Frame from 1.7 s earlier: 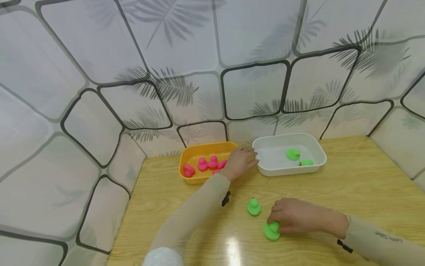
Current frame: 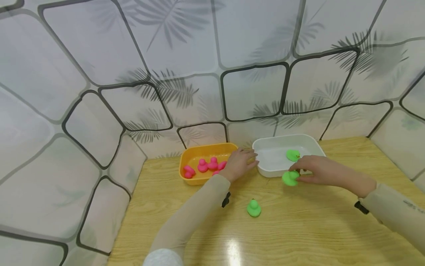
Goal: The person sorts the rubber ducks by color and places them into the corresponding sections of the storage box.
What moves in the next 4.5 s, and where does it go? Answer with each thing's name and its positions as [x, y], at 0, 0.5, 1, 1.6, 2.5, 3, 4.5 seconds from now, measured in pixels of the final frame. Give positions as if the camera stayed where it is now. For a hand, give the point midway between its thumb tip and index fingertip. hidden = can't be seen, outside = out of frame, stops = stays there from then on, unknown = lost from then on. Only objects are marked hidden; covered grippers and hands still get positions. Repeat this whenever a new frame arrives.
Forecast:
green rubber duck: [290, 178] [293, 168] [293, 159] [290, 150] [286, 163] stops
right hand: [293, 177] [296, 167] [294, 158] [292, 148] [291, 148] [292, 150] [270, 185]

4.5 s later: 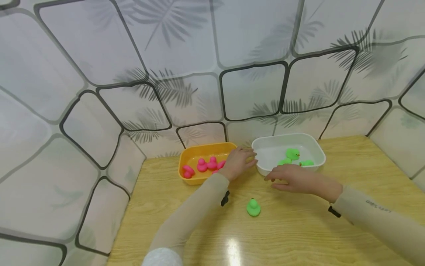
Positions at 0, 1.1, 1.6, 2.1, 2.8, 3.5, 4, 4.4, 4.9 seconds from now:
green rubber duck: [253, 208] [253, 208] [253, 209] [255, 210] [269, 201] [279, 172] [282, 157] [282, 149] [280, 146]
right hand: [269, 184] [254, 201] [252, 204] [255, 205] [269, 198] [280, 171] [283, 157] [283, 148] [280, 144]

